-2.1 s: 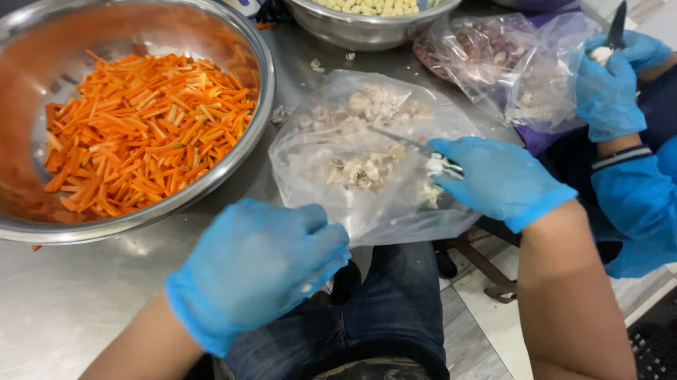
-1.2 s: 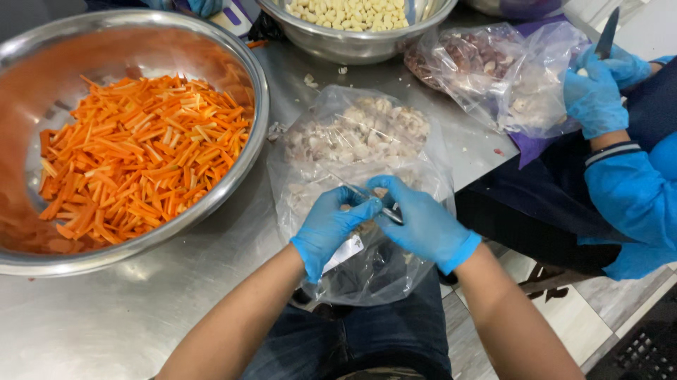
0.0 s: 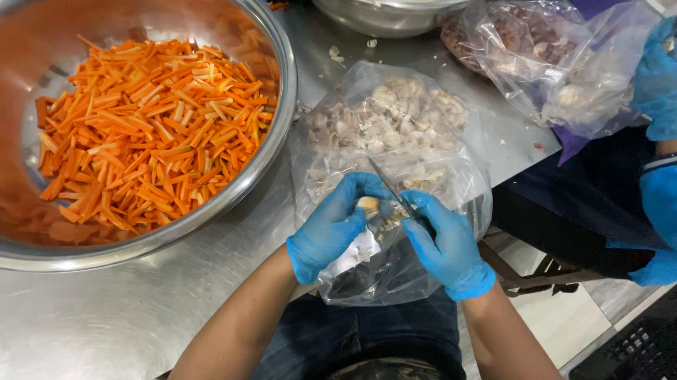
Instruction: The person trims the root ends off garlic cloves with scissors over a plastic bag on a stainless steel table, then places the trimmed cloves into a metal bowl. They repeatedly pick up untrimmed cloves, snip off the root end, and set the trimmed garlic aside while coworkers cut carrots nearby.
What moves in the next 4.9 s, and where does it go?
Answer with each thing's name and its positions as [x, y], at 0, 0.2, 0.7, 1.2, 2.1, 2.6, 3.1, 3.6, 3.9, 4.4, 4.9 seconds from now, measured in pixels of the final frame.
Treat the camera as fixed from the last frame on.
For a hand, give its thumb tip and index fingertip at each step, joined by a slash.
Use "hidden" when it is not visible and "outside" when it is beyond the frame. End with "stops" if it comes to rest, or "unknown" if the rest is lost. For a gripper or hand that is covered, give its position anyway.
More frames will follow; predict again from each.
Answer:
small steel knife: [398, 196] [449, 216] [534, 182] [564, 183] [528, 170] [471, 178] [495, 148] [520, 117] [534, 119] [539, 147] [528, 131]
garlic clove: [367, 205] [430, 220] [519, 177] [555, 187] [512, 164] [455, 184] [494, 126] [511, 127] [536, 127] [540, 163] [525, 138]
left hand: [364, 217]/[380, 190] [424, 216]/[428, 208] [515, 183]/[521, 175] [554, 182]/[566, 182] [507, 138]/[522, 165] [447, 154]/[458, 182] [496, 122]/[497, 133] [502, 119]/[519, 116] [535, 134]/[537, 127] [540, 165]/[539, 165] [527, 139]/[528, 133]
right hand: [406, 221]/[406, 194] [466, 239]/[459, 204] [547, 203]/[552, 164] [586, 204]/[566, 177] [556, 188]/[544, 142] [489, 199]/[468, 174] [536, 139]/[526, 97] [539, 151]/[536, 105] [560, 154]/[551, 107] [560, 169]/[554, 129] [552, 160]/[527, 138]

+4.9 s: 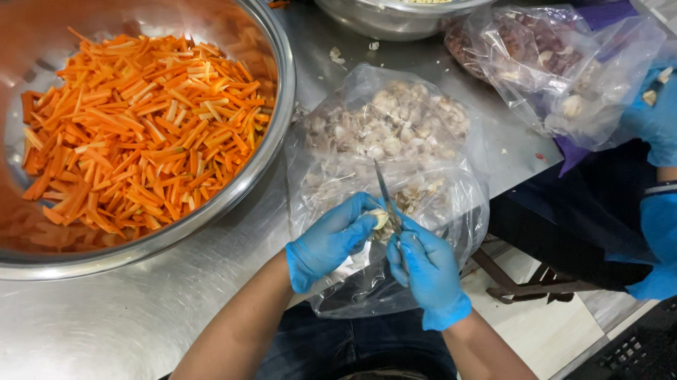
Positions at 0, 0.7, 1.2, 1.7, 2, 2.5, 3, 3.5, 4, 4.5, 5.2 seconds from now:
small steel knife: [389, 208] [359, 192] [333, 198] [349, 183] [349, 183] [324, 196] [346, 193] [351, 177] [373, 170] [378, 142] [398, 84]
garlic clove: [379, 218] [350, 198] [329, 202] [329, 183] [333, 185] [331, 193] [329, 194] [349, 178] [370, 161] [370, 125] [369, 79]
left hand: [375, 222]/[387, 211] [344, 196]/[353, 200] [323, 190]/[337, 200] [337, 193]/[341, 175] [337, 197]/[349, 181] [325, 211]/[342, 193] [330, 208]/[345, 181] [354, 193]/[364, 159] [365, 170]/[383, 155] [367, 138]/[381, 121] [371, 79]/[381, 58]
right hand: [404, 238]/[392, 213] [375, 218]/[364, 189] [342, 224]/[336, 189] [354, 203]/[349, 180] [357, 206]/[351, 183] [347, 222]/[343, 175] [354, 220]/[350, 186] [363, 202]/[353, 179] [387, 193]/[372, 173] [389, 158]/[378, 140] [410, 97]/[413, 69]

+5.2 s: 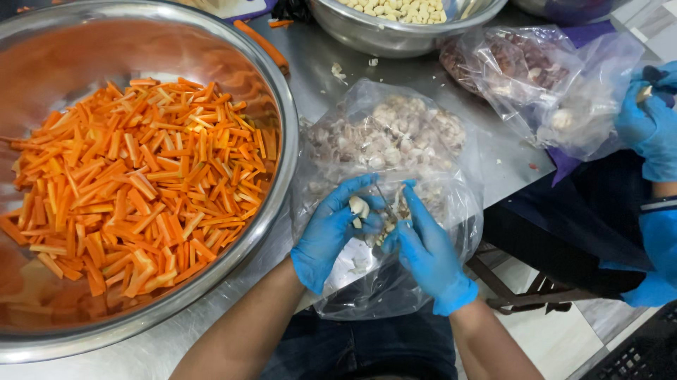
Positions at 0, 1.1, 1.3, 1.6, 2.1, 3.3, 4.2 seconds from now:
small steel knife: [389, 211] [492, 249] [496, 262] [460, 239] [437, 240] [429, 239] [396, 240]
garlic clove: [359, 207] [460, 252] [465, 272] [436, 236] [433, 231] [421, 229] [396, 226]
left hand: [361, 208]/[371, 184] [443, 263]/[444, 257] [465, 277]/[469, 267] [434, 241]/[441, 237] [432, 238]/[442, 231] [416, 233]/[429, 250] [392, 232]/[403, 248]
right hand: [402, 229]/[405, 193] [468, 258]/[471, 243] [469, 272]/[469, 258] [468, 255]/[472, 225] [447, 258]/[445, 223] [443, 260]/[439, 220] [410, 260]/[409, 218]

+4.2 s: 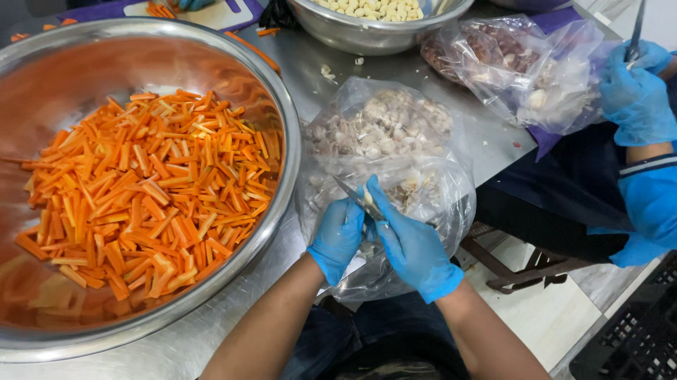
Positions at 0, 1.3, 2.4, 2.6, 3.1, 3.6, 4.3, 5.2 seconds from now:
small steel knife: [365, 206] [364, 201] [373, 196] [372, 201] hidden hidden [394, 108] [396, 102]
clear plastic bag of garlic: [385, 184] [385, 184] [385, 184] [385, 184] [385, 184] [385, 184] [364, 122] [387, 142]
garlic clove: [367, 196] [364, 192] [361, 196] [355, 195] hidden hidden [332, 150] [427, 148]
left hand: [363, 202]/[376, 219] [360, 194]/[374, 193] [356, 192]/[367, 211] [362, 200]/[369, 203] [333, 166]/[337, 179] [342, 181]/[347, 189] [345, 146]/[349, 150] [419, 147]/[435, 147]
right hand: [381, 226]/[376, 181] [378, 221]/[372, 179] [386, 216]/[370, 202] [385, 214]/[368, 210] [385, 188]/[376, 160] [374, 170]/[377, 146] [399, 123]/[398, 100] [401, 121]/[390, 124]

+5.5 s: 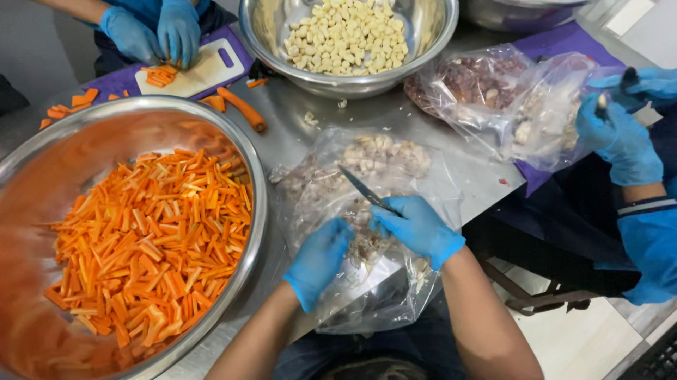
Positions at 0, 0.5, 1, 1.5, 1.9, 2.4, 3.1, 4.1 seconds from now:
small steel knife: [372, 197] [359, 235] [356, 232] [360, 231] [360, 233] [360, 237] [372, 235] [380, 230]
clear plastic bag of garlic: [368, 220] [354, 195] stops
left hand: [348, 240]/[352, 235] [352, 239]/[356, 226] [354, 235]/[360, 232] [362, 238]/[365, 242] [353, 226]/[364, 225] [358, 235]/[367, 226] [357, 230]/[359, 222] [354, 214]/[354, 209]
right hand: [372, 212]/[373, 223] [372, 255]/[368, 218] [372, 252]/[365, 217] [376, 251]/[368, 226] [396, 243]/[392, 205] [380, 256]/[367, 221] [384, 248]/[369, 224] [386, 228]/[371, 218]

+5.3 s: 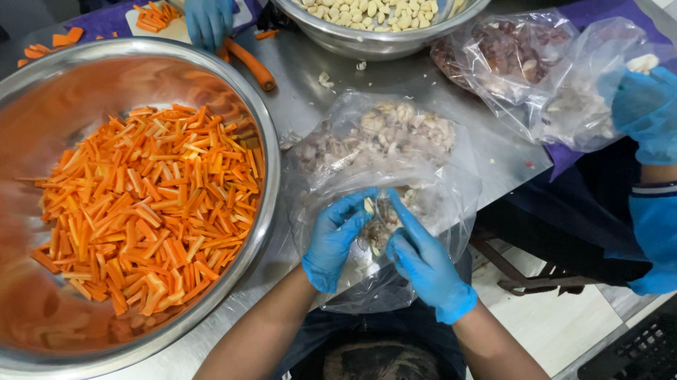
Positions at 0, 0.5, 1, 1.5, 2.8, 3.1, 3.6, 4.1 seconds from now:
small steel knife: [387, 230] [365, 214] [366, 208] [393, 220] [384, 224] [384, 223] [385, 222] [378, 226]
left hand: [367, 216]/[372, 196] [363, 219]/[369, 194] [363, 217]/[369, 199] [365, 206]/[371, 193] [375, 228]/[377, 213] [371, 225]/[375, 213] [367, 221]/[372, 205] [360, 224]/[367, 211]
right hand: [395, 244]/[394, 200] [379, 240]/[377, 202] [379, 234]/[373, 203] [404, 219]/[384, 209] [395, 248]/[386, 215] [391, 244]/[384, 216] [395, 237]/[383, 219] [387, 246]/[381, 221]

